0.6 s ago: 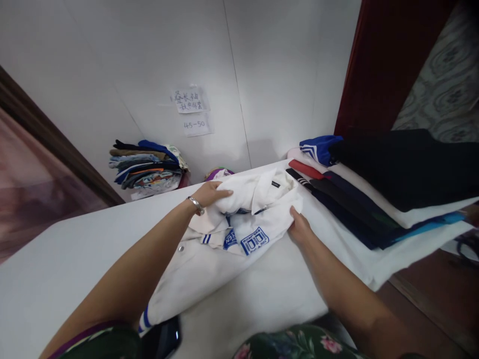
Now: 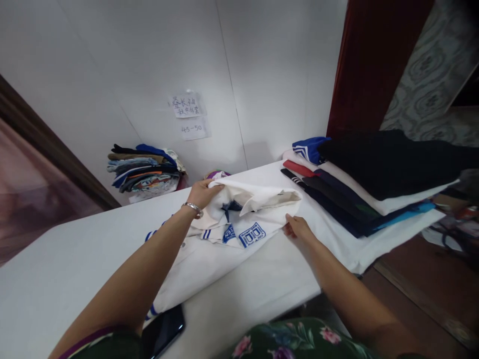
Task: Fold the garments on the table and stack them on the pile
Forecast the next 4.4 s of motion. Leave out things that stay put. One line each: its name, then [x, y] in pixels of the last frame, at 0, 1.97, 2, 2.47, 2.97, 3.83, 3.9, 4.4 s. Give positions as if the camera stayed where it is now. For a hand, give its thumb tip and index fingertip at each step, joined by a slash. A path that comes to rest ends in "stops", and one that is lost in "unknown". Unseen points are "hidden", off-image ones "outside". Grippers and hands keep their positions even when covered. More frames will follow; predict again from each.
white jacket with denim panel and blue stripes: [217, 239] [249, 219] [249, 218] [251, 243] [253, 247] [250, 243] [250, 243] [245, 237]

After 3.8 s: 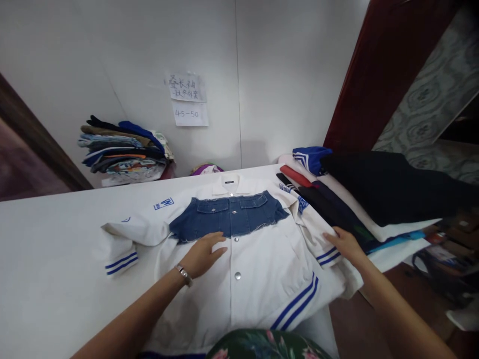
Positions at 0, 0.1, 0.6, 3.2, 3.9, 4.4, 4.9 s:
white jacket with denim panel and blue stripes: [235, 251] [235, 252] [233, 251] [225, 259] [223, 256] [229, 256] [225, 258]
left hand: [225, 248]/[227, 242] [234, 246]/[236, 241] [275, 213]/[279, 216] unknown
right hand: [324, 232]/[325, 235] [326, 223]/[326, 224] [295, 237]/[286, 222] [256, 296]/[248, 270] [274, 248]/[266, 239] [275, 252]/[274, 231] [253, 265]/[252, 246]

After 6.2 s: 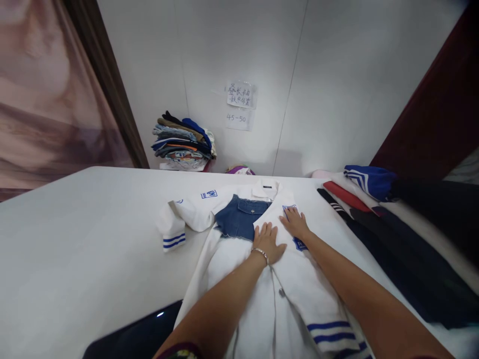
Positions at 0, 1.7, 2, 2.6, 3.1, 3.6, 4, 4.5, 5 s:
white jacket with denim panel and blue stripes: [254, 259] [252, 263] [253, 268] [267, 276] [263, 276] [286, 275] [292, 272] [287, 273] [286, 272]
right hand: [282, 217]/[284, 211] [287, 236]/[288, 228] [287, 236]/[288, 227] [292, 235]/[289, 226] [274, 240]/[271, 235] [375, 167]/[363, 162] [367, 164]/[357, 158] outside/[263, 353] [267, 288]/[253, 267]

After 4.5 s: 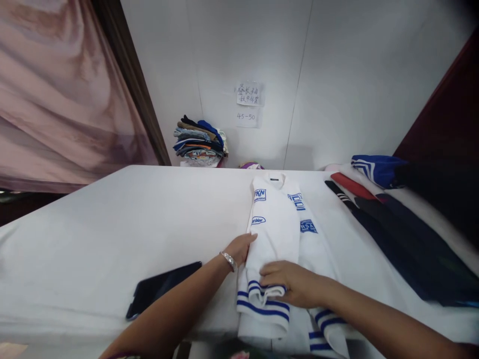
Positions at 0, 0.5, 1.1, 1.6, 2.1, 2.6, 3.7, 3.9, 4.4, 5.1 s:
white jacket with denim panel and blue stripes: [283, 244] [282, 243] [279, 241] [282, 243] [284, 243] [286, 244] [287, 244] [288, 245] [268, 249] [252, 243]
left hand: [260, 234]/[263, 238] [261, 251]/[260, 245] [260, 254]/[259, 244] [260, 249]/[258, 232] [267, 334]/[276, 282] [262, 288]/[269, 281] [257, 269]/[248, 253] [266, 274]/[264, 267] [235, 264]/[237, 249] [206, 263]/[208, 252]
right hand: [268, 303]/[259, 296] [262, 249]/[252, 236] [276, 214]/[278, 206] [312, 243]/[311, 232] [335, 311]/[324, 278] [330, 316]/[319, 282] [340, 277]/[341, 255] [338, 282]/[336, 261] [303, 307]/[289, 296] [300, 203]/[298, 206]

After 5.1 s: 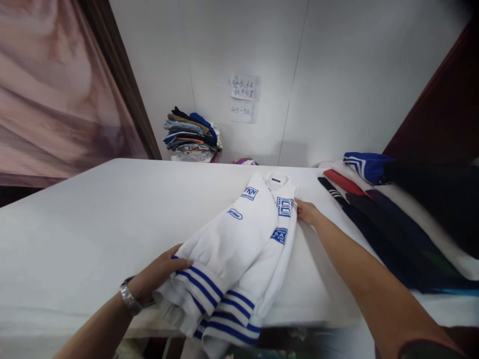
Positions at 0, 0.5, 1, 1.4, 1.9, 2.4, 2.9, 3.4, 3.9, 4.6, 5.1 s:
white jacket with denim panel and blue stripes: [245, 239] [244, 242] [245, 235] [246, 230] [245, 231] [243, 232] [244, 232] [246, 233] stops
left hand: [197, 259]/[199, 248] [188, 248]/[196, 237] unknown
right hand: [293, 199]/[291, 203] [296, 202]/[296, 200] [315, 266]/[309, 266] [302, 258]/[298, 237] [295, 229]/[293, 214] [294, 218]/[298, 215] [293, 208]/[299, 214] [296, 209]/[302, 207] [270, 228]/[268, 218] stops

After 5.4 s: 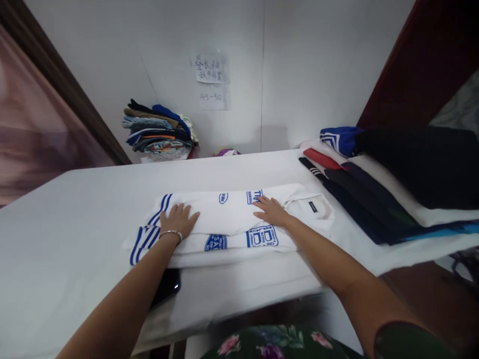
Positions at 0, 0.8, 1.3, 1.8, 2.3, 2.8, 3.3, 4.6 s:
left hand: [198, 212]/[192, 206] [215, 248]/[217, 230] [217, 239]/[216, 230] [244, 231]/[245, 214] unknown
right hand: [255, 212]/[253, 203] [320, 241]/[313, 227] [315, 232]/[308, 221] [293, 201]/[288, 195] [294, 196]/[291, 195] [278, 199]/[274, 192] [315, 199]/[311, 197] [314, 223]/[307, 216]

